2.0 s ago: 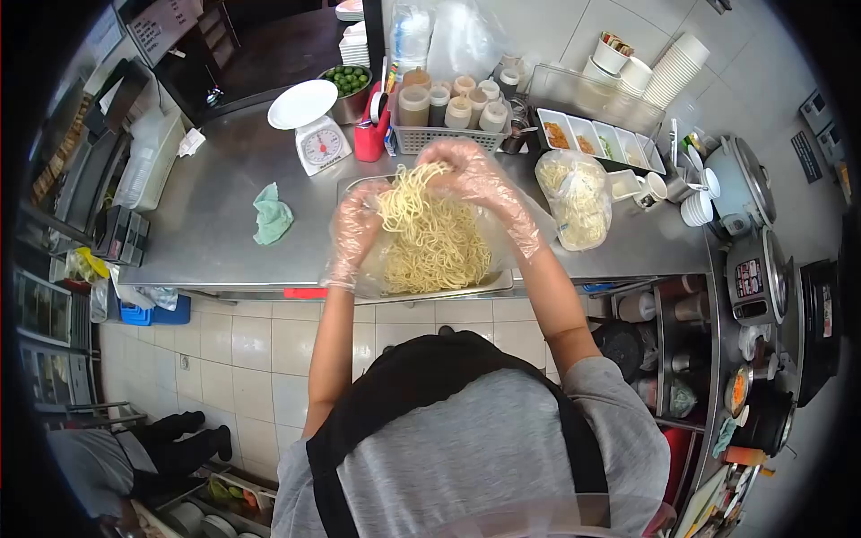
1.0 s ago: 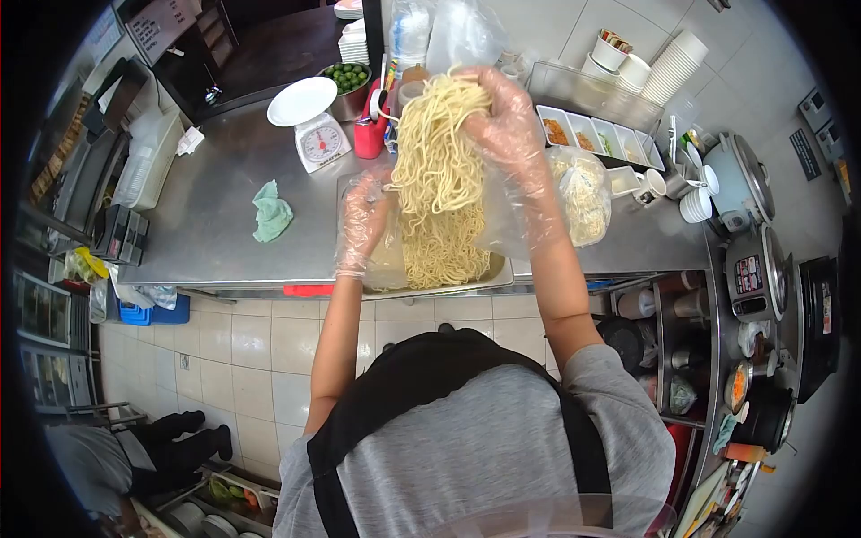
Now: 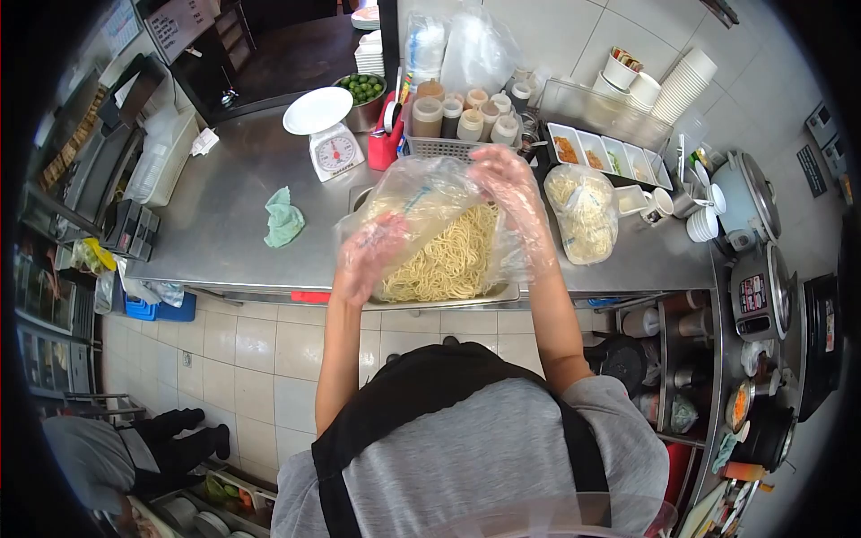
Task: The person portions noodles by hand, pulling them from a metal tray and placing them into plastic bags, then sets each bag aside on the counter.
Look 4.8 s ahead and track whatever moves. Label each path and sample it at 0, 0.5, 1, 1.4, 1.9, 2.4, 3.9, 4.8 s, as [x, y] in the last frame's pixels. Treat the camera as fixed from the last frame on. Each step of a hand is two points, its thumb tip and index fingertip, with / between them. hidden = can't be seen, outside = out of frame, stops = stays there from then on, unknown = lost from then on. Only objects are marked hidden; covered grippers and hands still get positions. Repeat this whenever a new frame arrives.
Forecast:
clear plastic bag: [410, 208] [414, 241] [398, 245] [437, 238] [428, 212] [390, 230] [332, 275] [332, 278]
handful of yellow noodles: hidden hidden hidden hidden hidden hidden [481, 138] [438, 207]
left hand: [372, 236]/[387, 214] [436, 273]/[394, 216] [418, 266]/[369, 219] [476, 308]/[443, 244] [397, 261]/[405, 236] [346, 200]/[307, 183] [299, 298]/[302, 270] [319, 299]/[303, 260]
right hand: [471, 175]/[471, 160] [413, 265]/[411, 257] [426, 268]/[416, 239] [418, 253]/[419, 195] [402, 207]/[397, 156] [431, 303]/[408, 243] [504, 86]/[499, 65] [441, 204]/[431, 178]

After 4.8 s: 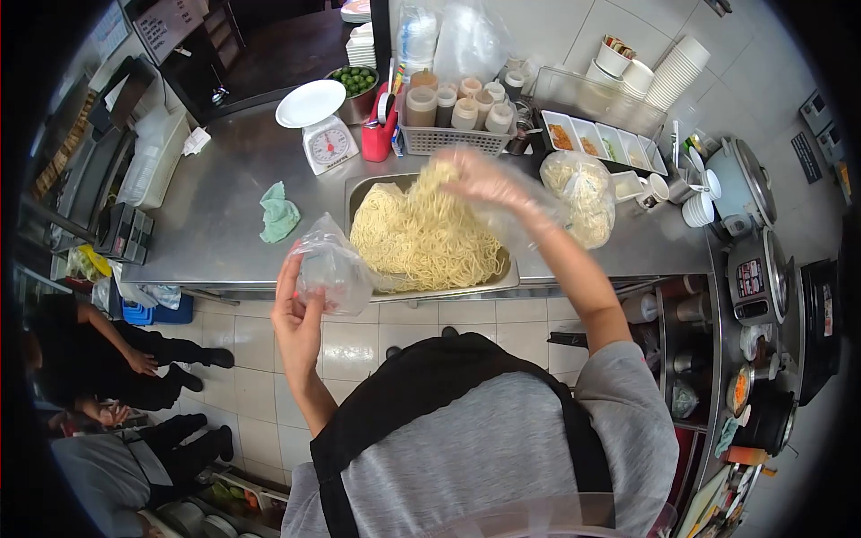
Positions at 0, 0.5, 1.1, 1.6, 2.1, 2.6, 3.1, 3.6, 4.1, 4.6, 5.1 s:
clear plastic bag: [331, 269] [346, 267] [340, 280] [381, 275] [381, 242] [392, 240] [436, 181] [436, 152] [425, 163] [454, 197] [454, 195]
handful of yellow noodles: [436, 195] [438, 218] [486, 133] [472, 81] [461, 67] outside outside outside [463, 98] [481, 181] [459, 189]
left hand: [319, 291]/[302, 252] [330, 289]/[319, 253] [327, 312]/[311, 253] [355, 304]/[362, 232] [342, 258]/[362, 198] [366, 252]/[381, 192] [425, 158]/[430, 124] [426, 117]/[431, 95] [430, 135]/[443, 105] [446, 198]/[468, 134] [449, 191]/[465, 134]
right hand: [439, 192]/[428, 166] [439, 241]/[452, 181] [505, 114]/[488, 94] outside outside [456, 25]/[439, 15] outside outside [460, 93]/[442, 88] [488, 174]/[474, 167] [461, 179]/[461, 170]

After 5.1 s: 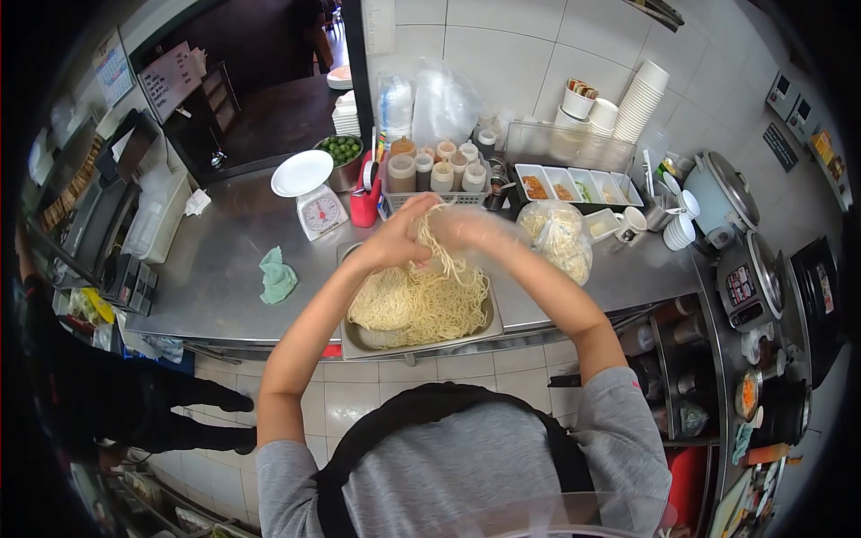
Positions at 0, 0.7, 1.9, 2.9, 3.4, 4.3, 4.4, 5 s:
clear plastic bag: [430, 256] [394, 225] [386, 244] [303, 151] [308, 168] [321, 168] stops
handful of yellow noodles: [436, 249] [395, 223] [386, 255] [305, 163] [300, 176] [314, 170] [314, 170] [302, 169]
left hand: [425, 252]/[437, 199] [377, 219]/[381, 175] [354, 240]/[368, 203] [273, 119]/[284, 100] [324, 155]/[329, 136] [513, 348]/[513, 342] [518, 362]/[520, 354] [358, 161]/[348, 146]
right hand: [438, 239]/[438, 231] [425, 222]/[412, 168] [401, 181]/[391, 178] [522, 209]/[515, 201] [541, 240]/[534, 224] [552, 229]/[552, 209] [545, 234]/[545, 224] [505, 261]/[502, 253]

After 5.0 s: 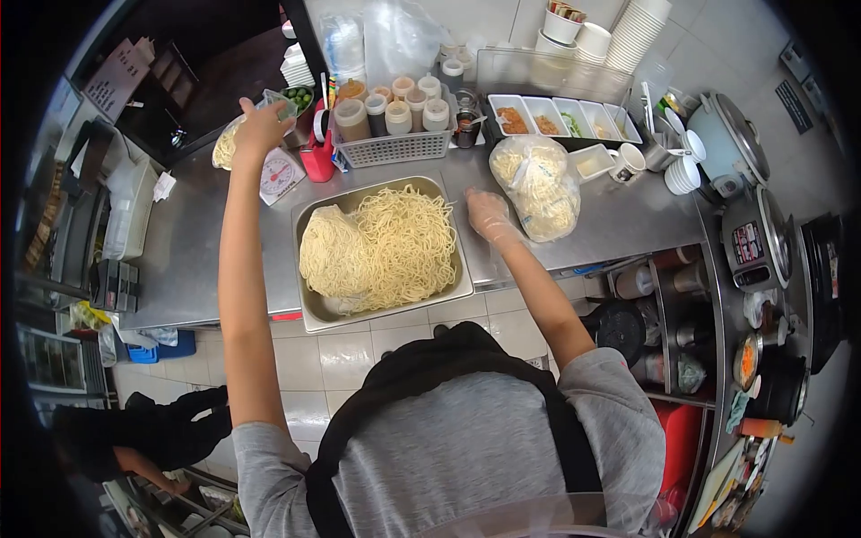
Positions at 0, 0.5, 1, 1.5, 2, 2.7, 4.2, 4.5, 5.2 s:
clear plastic bag: [250, 132] [253, 130] [244, 124] [305, 182] [304, 174] [240, 132] [241, 115] [327, 89] [476, 150]
handful of yellow noodles: [234, 141] [253, 136] [246, 135] [305, 195] [304, 189] [247, 144] [241, 123] [324, 102] [472, 156]
left hand: [292, 118]/[281, 104] [240, 109]/[242, 100] [200, 103]/[212, 80] [270, 165]/[289, 125] [267, 166]/[287, 122] [193, 110]/[204, 86] [226, 104]/[230, 85] [289, 52]/[309, 33] [471, 128]/[486, 111]
right hand: [478, 206]/[474, 198] [414, 227]/[404, 212] [378, 165]/[379, 166] [265, 23]/[270, 24] [248, 96]/[247, 94] [280, 99]/[282, 89] [539, 223]/[534, 220] [566, 176]/[572, 168] [458, 239]/[452, 243]

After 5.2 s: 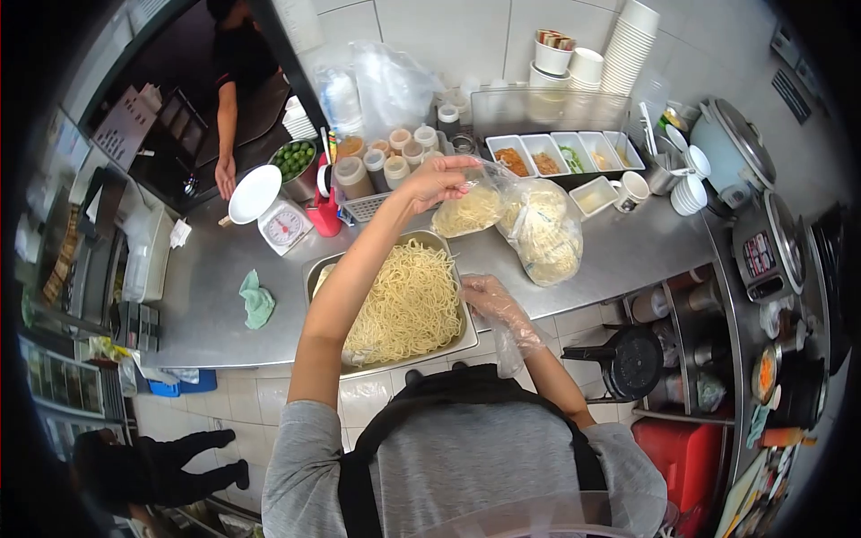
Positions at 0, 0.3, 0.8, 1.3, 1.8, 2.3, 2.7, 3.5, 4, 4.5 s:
clear plastic bag: [472, 204] [472, 205] [438, 201] stops
clear plastic bag: hidden hidden hidden hidden hidden [284, 140] [258, 222] [233, 326] stops
metal tray of noodles: [390, 304] [387, 301] [358, 304] stops
handful of yellow noodles: [470, 211] [469, 212] [440, 213] stops
handful of yellow noodles: hidden hidden hidden hidden hidden hidden hidden [342, 293] [341, 299] [359, 284]
left hand: [465, 184]/[479, 165] [460, 188]/[478, 169] [413, 176]/[422, 167] [359, 137]/[360, 136] [334, 74]/[339, 62] [236, 101]/[238, 87] [276, 264]/[260, 231] [218, 356]/[206, 325] stops
right hand: [460, 294]/[455, 297] [457, 292]/[452, 294] [421, 295]/[418, 290] [449, 289]/[448, 272] [460, 302]/[464, 289] [351, 239]/[395, 172] [291, 222]/[293, 195] [358, 297]/[344, 265] [345, 306]/[330, 280] [373, 322]/[346, 284]

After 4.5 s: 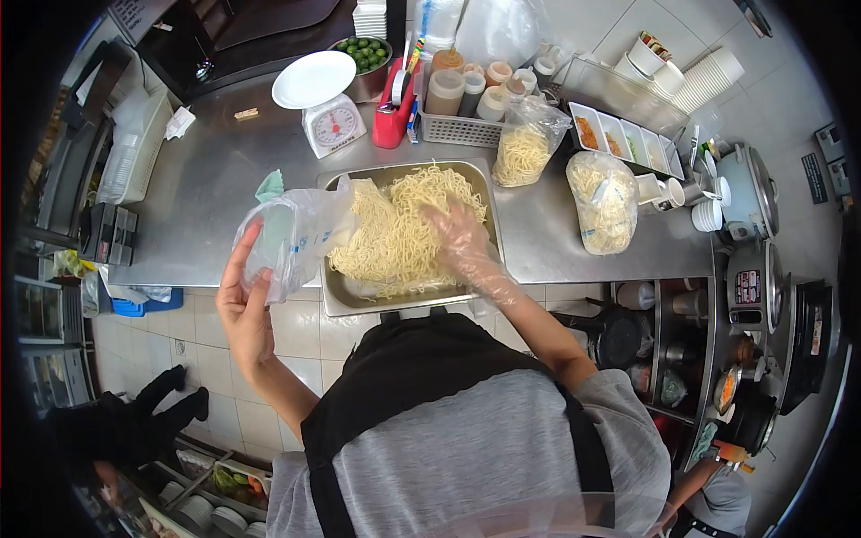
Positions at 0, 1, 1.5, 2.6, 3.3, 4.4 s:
clear plastic bag: [296, 238] [293, 269] [356, 277] [447, 190] [420, 180] [431, 209]
handful of yellow noodles: [437, 208] [515, 99] [485, 73] outside [470, 121] [437, 196]
left hand: [268, 274]/[253, 230] [263, 308]/[250, 242] [326, 311]/[334, 234] [417, 208]/[429, 144] [428, 175]/[435, 107] [423, 217]/[446, 139]
right hand: [442, 254]/[424, 205] [547, 112]/[585, 54] [601, 39]/outside unknown

